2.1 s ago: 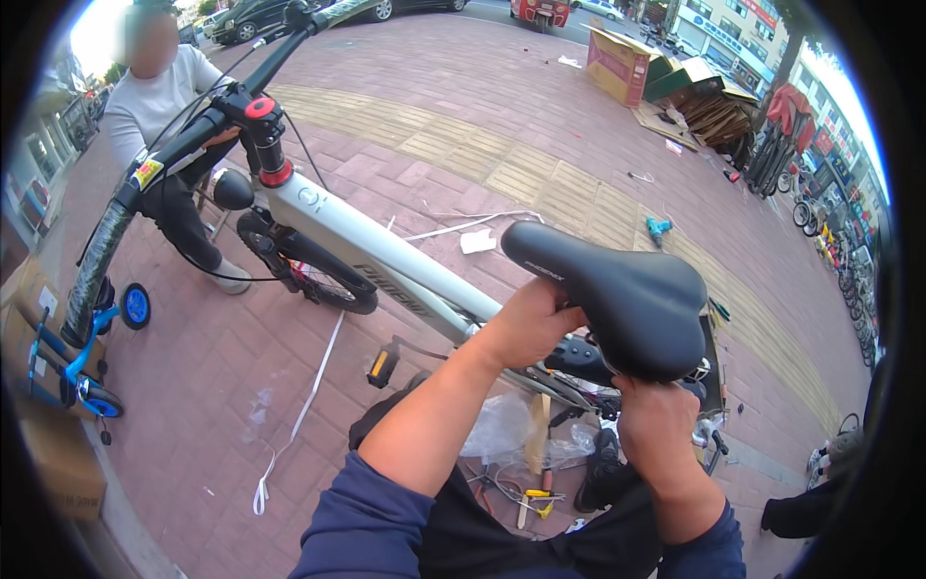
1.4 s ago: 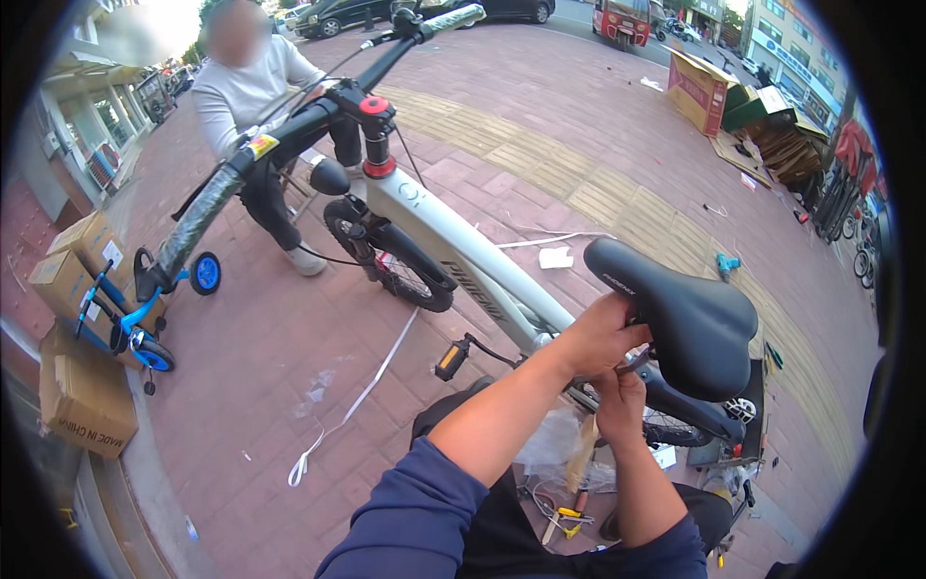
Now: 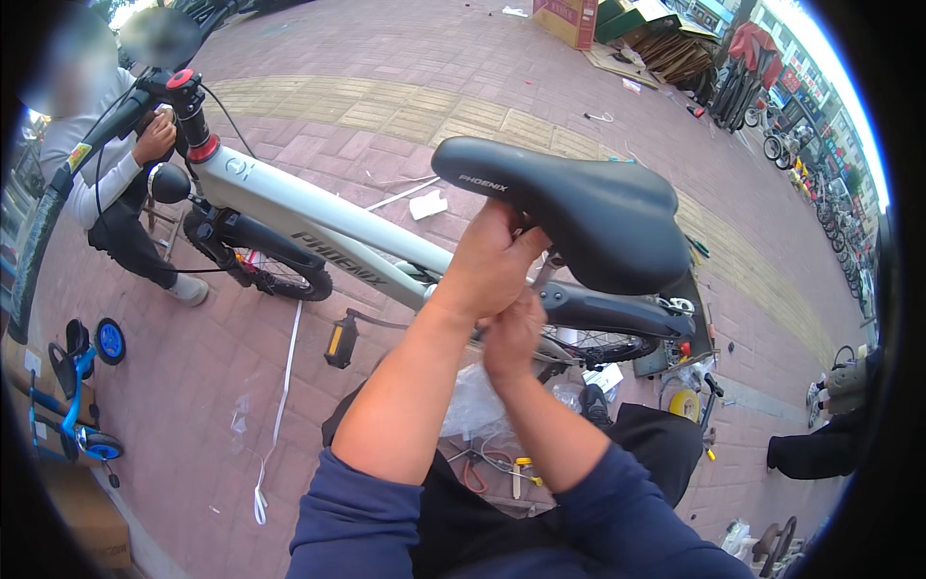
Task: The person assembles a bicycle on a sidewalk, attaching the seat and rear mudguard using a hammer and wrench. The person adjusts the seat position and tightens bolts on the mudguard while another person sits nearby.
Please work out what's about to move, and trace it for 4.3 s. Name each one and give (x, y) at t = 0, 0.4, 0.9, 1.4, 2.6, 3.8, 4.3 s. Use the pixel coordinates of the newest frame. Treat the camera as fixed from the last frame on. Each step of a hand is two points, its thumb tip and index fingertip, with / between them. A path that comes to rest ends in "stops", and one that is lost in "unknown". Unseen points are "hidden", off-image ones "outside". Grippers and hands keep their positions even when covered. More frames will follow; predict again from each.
silver ring wrench: (543, 276) (561, 285) (569, 276) (519, 275) (517, 284) (553, 288) hidden
left hand: (554, 225)/(548, 198) (543, 218)/(535, 188) (548, 217)/(542, 186) (531, 223)/(531, 198) (529, 260)/(517, 221) (544, 270)/(536, 221) (561, 266)/(548, 211)
right hand: (523, 285)/(492, 298) (556, 301)/(577, 326) (575, 294)/(591, 296) (489, 291)/(476, 301) (512, 291)/(501, 306) (550, 297)/(560, 302) (522, 283)/(493, 307)

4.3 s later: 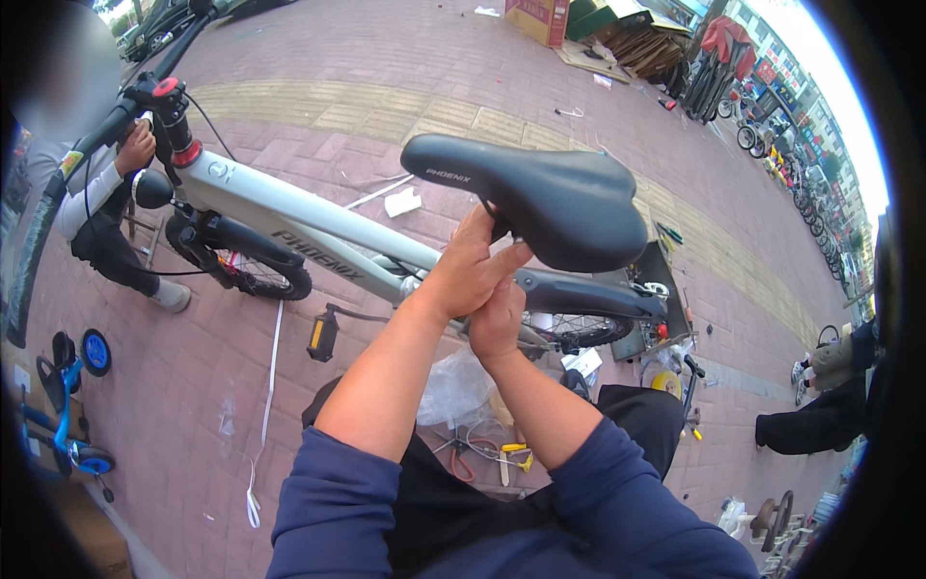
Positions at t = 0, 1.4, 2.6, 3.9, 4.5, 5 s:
silver ring wrench: hidden hidden (543, 283) hidden hidden (566, 286)
left hand: (536, 250)/(524, 200) (535, 258)/(526, 209) (538, 272)/(522, 208) (530, 263)/(518, 203) (539, 264)/(533, 213) (537, 258)/(527, 216)
right hand: (501, 268)/(474, 293) (550, 281)/(559, 274) (536, 292)/(549, 316) (492, 301)/(462, 309) (594, 282)/(616, 297) (571, 290)/(584, 309)

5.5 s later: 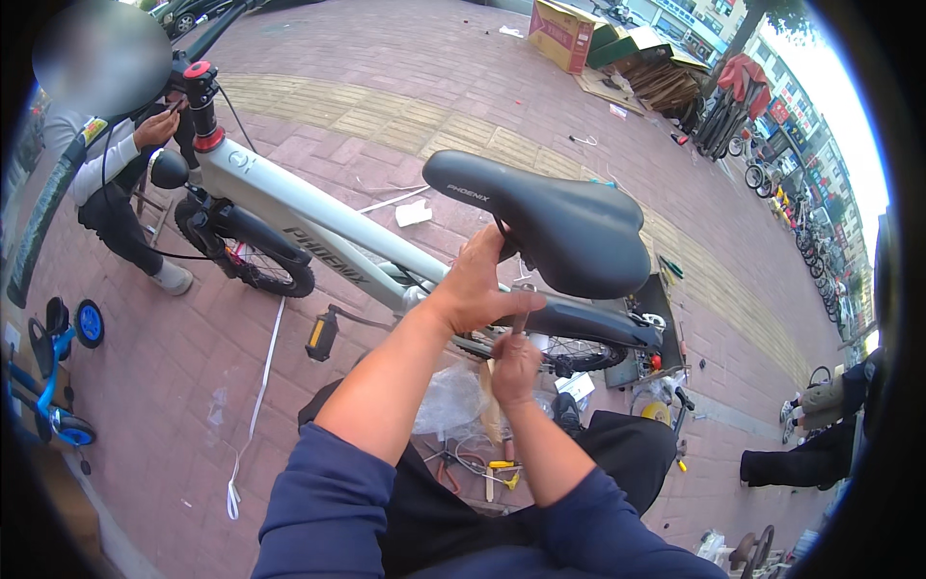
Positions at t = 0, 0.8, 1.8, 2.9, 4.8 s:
silver ring wrench: (519, 321) hidden (572, 312) (509, 314) hidden
left hand: (544, 296)/(529, 227) (545, 272)/(533, 236) (542, 287)/(534, 241) (540, 282)/(530, 249) (534, 270)/(545, 245)
right hand: (514, 335)/(495, 351) (588, 303)/(605, 309) (582, 320)/(596, 336) (506, 316)/(482, 337) unknown

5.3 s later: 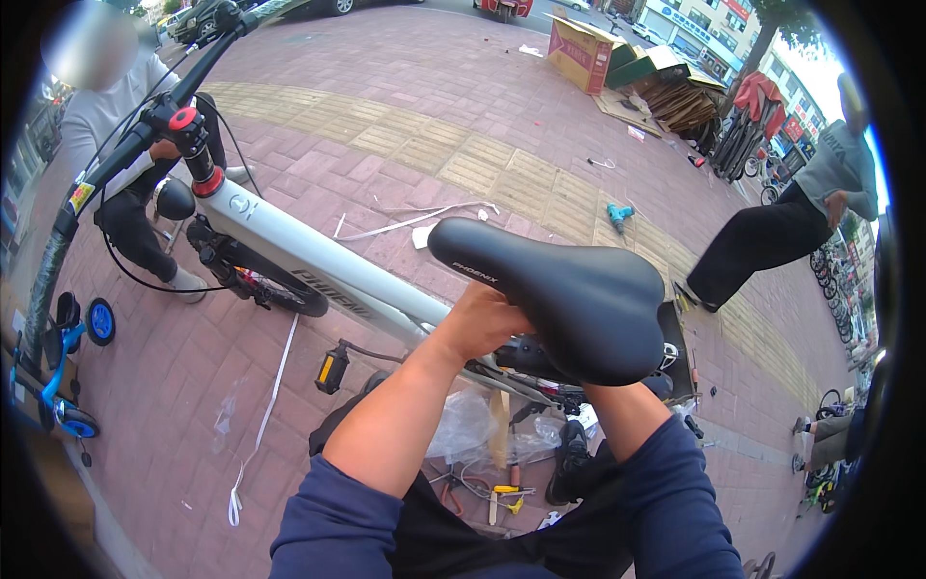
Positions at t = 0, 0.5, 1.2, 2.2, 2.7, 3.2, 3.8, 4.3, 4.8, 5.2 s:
silver bicycle with black saddle: (383, 294) (381, 300) (387, 294) (390, 296) (375, 304) (363, 301) (369, 304) stops
left hand: (551, 320)/(562, 290) (546, 331)/(559, 301) (552, 331)/(566, 293) (520, 336)/(529, 304) (482, 314)/(488, 288) (473, 302)/(483, 279) (477, 308)/(485, 283) (473, 318)/(475, 290) (462, 302)/(477, 280) (466, 309)/(481, 284)

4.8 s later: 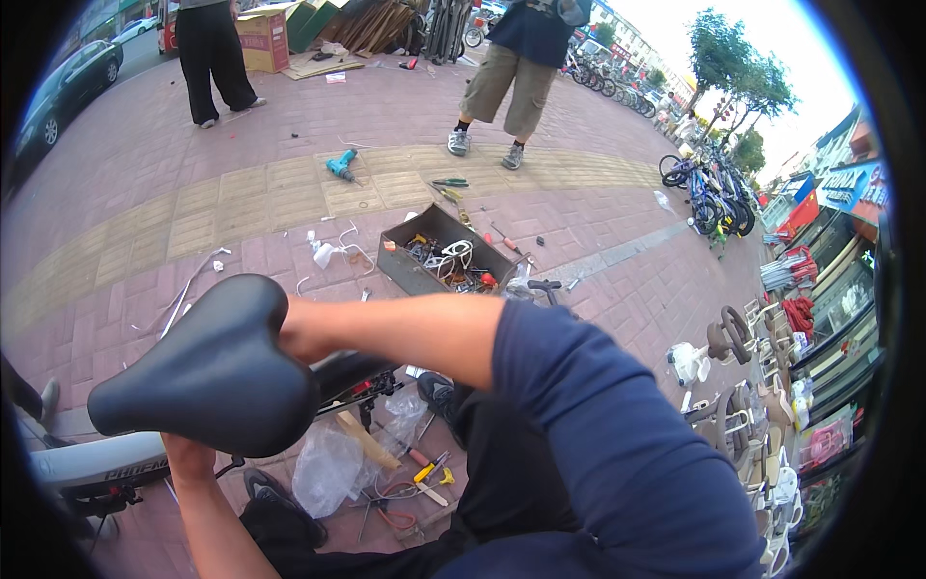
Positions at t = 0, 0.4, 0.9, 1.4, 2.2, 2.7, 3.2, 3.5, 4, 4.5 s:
silver ring wrench: hidden hidden hidden hidden hidden hidden hidden (351, 380) (347, 401) (359, 349)
silver bicycle with black saddle: (152, 456) (153, 457) (159, 446) (155, 458) (151, 444) (165, 448) (148, 456) (145, 477) (127, 486) (127, 486)
left hand: (185, 406)/(186, 372) (188, 412)/(187, 377) (217, 414)/(197, 379) (204, 412)/(198, 385) (236, 406)/(218, 376) (235, 410)/(216, 383) (232, 396)/(223, 363) (196, 403)/(193, 367) (125, 434)/(121, 369) (88, 504)/(103, 469)

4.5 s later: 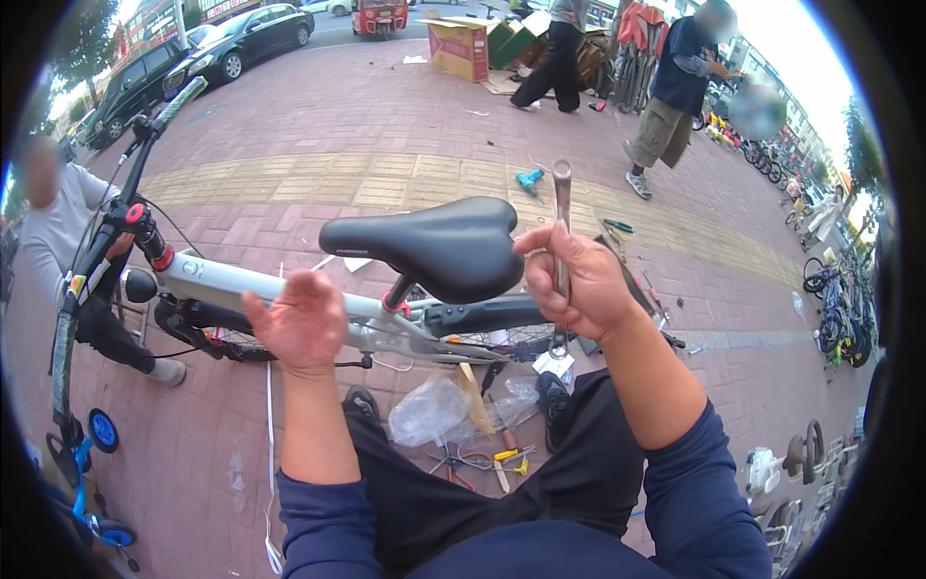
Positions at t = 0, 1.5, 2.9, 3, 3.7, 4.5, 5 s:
silver ring wrench: (561, 255) hidden (491, 320) (481, 318) (466, 323) hidden hidden
silver bicycle with black saddle: (347, 318) (304, 306) (311, 310) (307, 307) (347, 301) (359, 294) (374, 318)
left hand: (245, 295)/(304, 270) (459, 273)/(457, 239) (430, 289)/(434, 265) (429, 300)/(429, 265) (430, 292)/(429, 273) (419, 297)/(418, 283) (315, 240)/(301, 205)
right hand: (566, 218)/(525, 251) (442, 265)/(422, 254) (508, 335)/(522, 336) (499, 336)/(513, 334) (478, 327)/(501, 332) (421, 330)/(421, 330) (456, 438)/(461, 435)

